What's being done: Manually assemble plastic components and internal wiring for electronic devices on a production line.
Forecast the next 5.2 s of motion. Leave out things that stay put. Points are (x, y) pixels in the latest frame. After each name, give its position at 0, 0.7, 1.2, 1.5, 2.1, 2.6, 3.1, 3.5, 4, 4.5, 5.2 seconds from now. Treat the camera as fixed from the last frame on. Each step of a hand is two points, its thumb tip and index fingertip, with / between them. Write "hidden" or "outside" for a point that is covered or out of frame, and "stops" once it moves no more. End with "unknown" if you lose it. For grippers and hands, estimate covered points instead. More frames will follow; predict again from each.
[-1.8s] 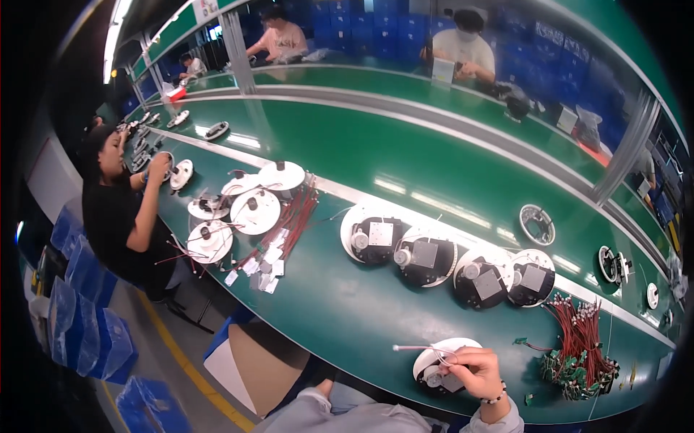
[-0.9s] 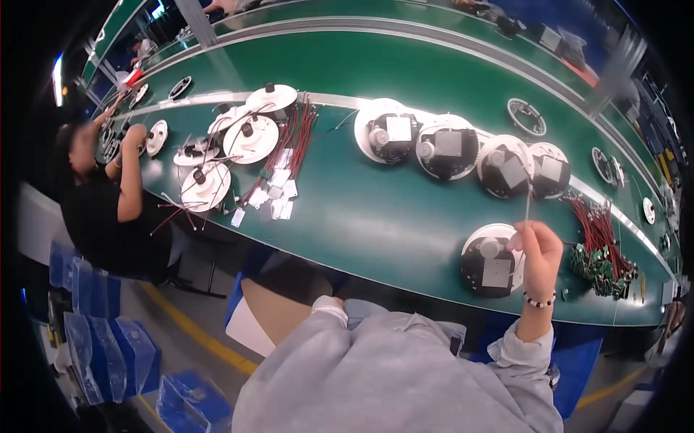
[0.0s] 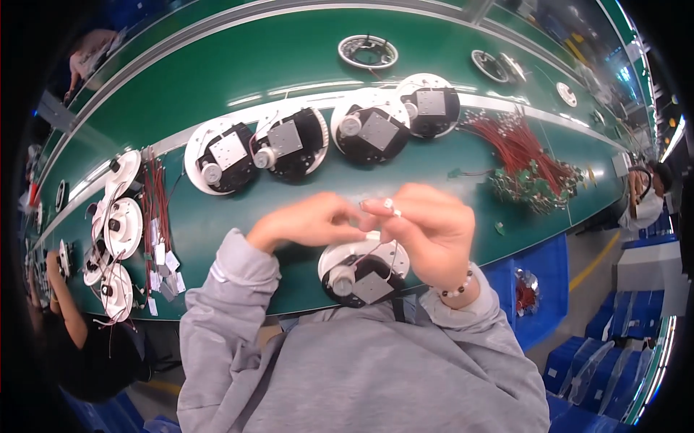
round white and black motor assembly: (363, 271) (353, 255) (344, 257) (348, 261) (357, 252) (358, 247) (366, 234) stops
red wire with white board: hidden hidden hidden hidden hidden hidden hidden hidden (121, 213) (308, 170) (402, 277)
red wire with green circuit board: hidden hidden hidden hidden hidden hidden hidden (521, 166) (521, 184) (324, 158) (410, 273)
left hand: (365, 234)/(361, 226) (322, 232)/(327, 231) (313, 233)/(323, 231) (332, 253)/(341, 241) (280, 195)/(284, 201) (177, 206)/(170, 204) (153, 226)/(145, 221) (94, 222)/(96, 217) (97, 207)/(103, 196) (315, 201)/(315, 214) (364, 310)/(411, 275)
right hand: (390, 216)/(369, 202) (398, 230)/(393, 224) (367, 234)/(360, 227) (350, 242)/(356, 237) (386, 209)/(368, 187) (377, 210)/(371, 207) (447, 172)/(448, 167) (518, 173)/(522, 174) (510, 206)/(516, 214) (316, 249)/(332, 250) (524, 202)/(474, 248)

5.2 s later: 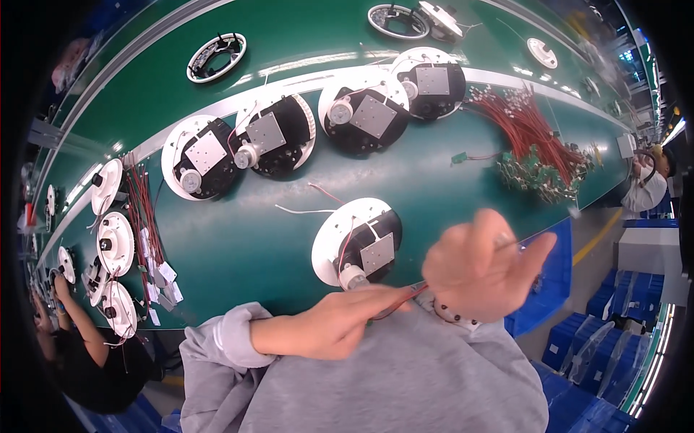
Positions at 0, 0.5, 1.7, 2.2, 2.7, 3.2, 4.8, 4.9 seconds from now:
round white and black motor assembly: (357, 244) (356, 245) (364, 240) (362, 241) (369, 243) (374, 242) (64, 259) (60, 252)
red wire with white board: (403, 297) (412, 232) hidden hidden hidden hidden (79, 231) (73, 226)
red wire with green circuit board: (412, 292) (418, 234) (443, 198) (448, 211) (457, 217) hidden hidden hidden
left hand: (364, 321)/(413, 286) (335, 211)/(357, 197) (344, 198)/(360, 196) (349, 200)/(361, 199) (351, 195)/(356, 199) (340, 213)/(348, 217) (81, 259)/(75, 255) (68, 254)/(62, 252)
right hand: (542, 222)/(483, 276) (408, 239)/(413, 234) (383, 221)/(376, 215) (380, 230)/(381, 223) (381, 221)/(364, 212) (363, 199)/(363, 188) (387, 245)/(380, 248) (383, 250)/(377, 251)

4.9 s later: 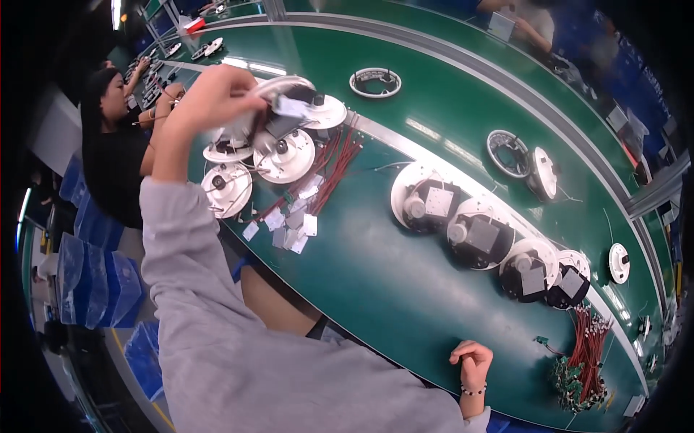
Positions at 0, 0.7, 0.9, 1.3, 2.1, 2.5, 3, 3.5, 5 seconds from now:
round white and black motor assembly: (278, 110) hidden hidden hidden (297, 128) stops
round white and black motor assembly: (543, 173) (543, 173) (543, 173) (547, 158) (474, 340) (477, 342) (479, 342) (492, 347) (469, 341)
left hand: (262, 115)/(254, 104) (320, 86)/(329, 77) (461, 109)/(473, 106) (515, 150)/(518, 143) (438, 349)/(441, 338) (431, 354)/(442, 343) (418, 361)/(429, 344) (500, 334)/(509, 316) (465, 317)/(463, 310)
right hand: (464, 356)/(458, 354) (445, 346)/(444, 345) (442, 347)/(443, 345) (436, 342)/(438, 341) (467, 343)/(481, 309) (456, 337)/(456, 333) (530, 354)/(521, 332) (494, 338)/(498, 329) (484, 337)/(488, 338)

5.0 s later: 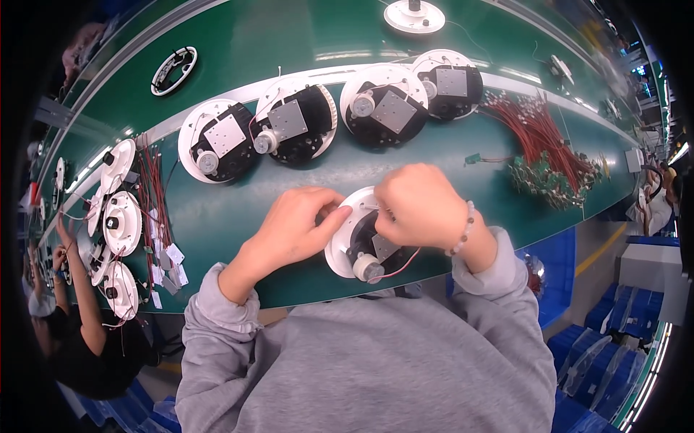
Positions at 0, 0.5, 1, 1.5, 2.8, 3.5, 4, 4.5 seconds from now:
round white and black motor assembly: (367, 235) (364, 237) (361, 233) (340, 237) (355, 239) (357, 238) (363, 246) (362, 243)
left hand: (346, 211)/(343, 204) (354, 207)/(341, 204) (335, 208)/(347, 193) (323, 213)/(329, 209) (300, 193)/(301, 193) (336, 202)/(338, 201) (345, 210)/(345, 209) (343, 208)/(352, 207)
right hand: (390, 213)/(396, 210) (376, 216)/(382, 213) (369, 219)/(369, 209) (352, 224)/(353, 218) (368, 169)/(355, 195) (347, 174)/(348, 173) (340, 193)/(342, 194) (394, 218)/(399, 217)

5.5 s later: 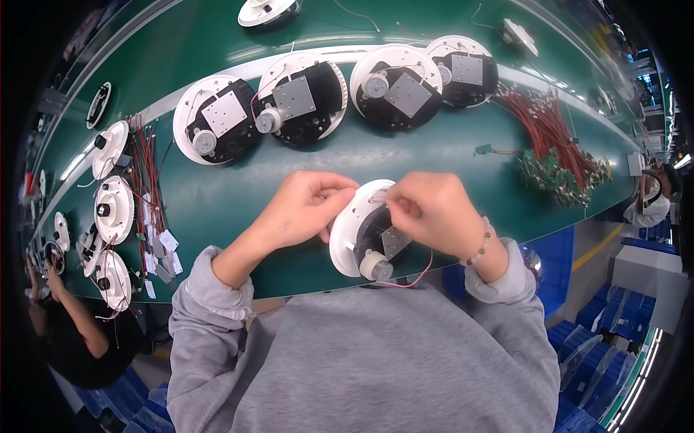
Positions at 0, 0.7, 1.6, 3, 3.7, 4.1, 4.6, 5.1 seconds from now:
round white and black motor assembly: (370, 231) (374, 231) (365, 232) (373, 165) stops
round white and black motor assembly: (268, 11) (268, 11) (268, 11) (104, 69) (265, 269) (296, 299) (320, 263) (287, 294)
left hand: (351, 192)/(358, 194) (350, 212)/(366, 202) (265, 205)/(266, 198) (73, 79)/(76, 82) (241, 286)/(243, 266) (293, 292)/(293, 290) (314, 291)/(314, 276) (244, 257)/(199, 208)
right hand: (396, 206)/(393, 198) (381, 216)/(383, 211) (366, 175)/(376, 193) (558, 307)/(548, 294) (284, 256)/(273, 194) (264, 284)/(263, 275) (450, 151)/(287, 177) (248, 230)/(259, 244)

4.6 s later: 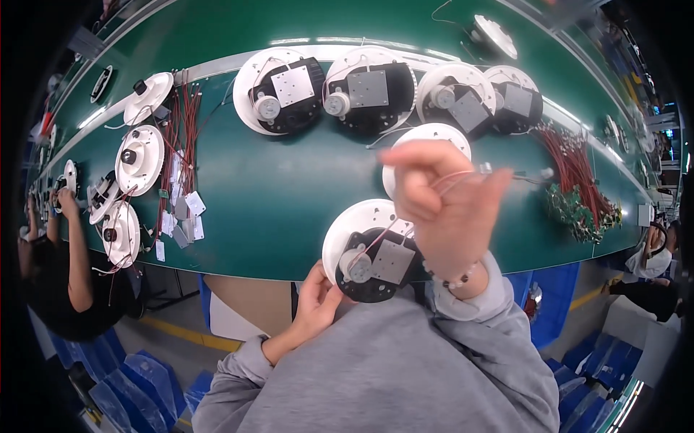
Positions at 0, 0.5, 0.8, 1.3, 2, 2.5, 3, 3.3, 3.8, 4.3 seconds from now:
round white and black motor assembly: (372, 251) (349, 277) (353, 257) (361, 253) (315, 233) (320, 230) (319, 228) (319, 232) (311, 233) (313, 242)
left hand: (342, 282)/(344, 267) (309, 229)/(277, 167) (294, 206)/(298, 194) (384, 191)/(396, 184) (298, 249)/(309, 207) (300, 249)/(310, 211) (301, 245)/(309, 209) (299, 245)/(308, 213) (279, 207)/(296, 179) (305, 221)/(313, 209)
right hand: (533, 167)/(379, 158) (323, 201)/(327, 219) (350, 208)/(343, 210) (362, 236)/(355, 239) (367, 203)/(367, 204) (368, 203)/(371, 204) (355, 213)/(359, 214) (356, 204)/(362, 204) (331, 201)/(338, 199) (360, 190)/(335, 178)

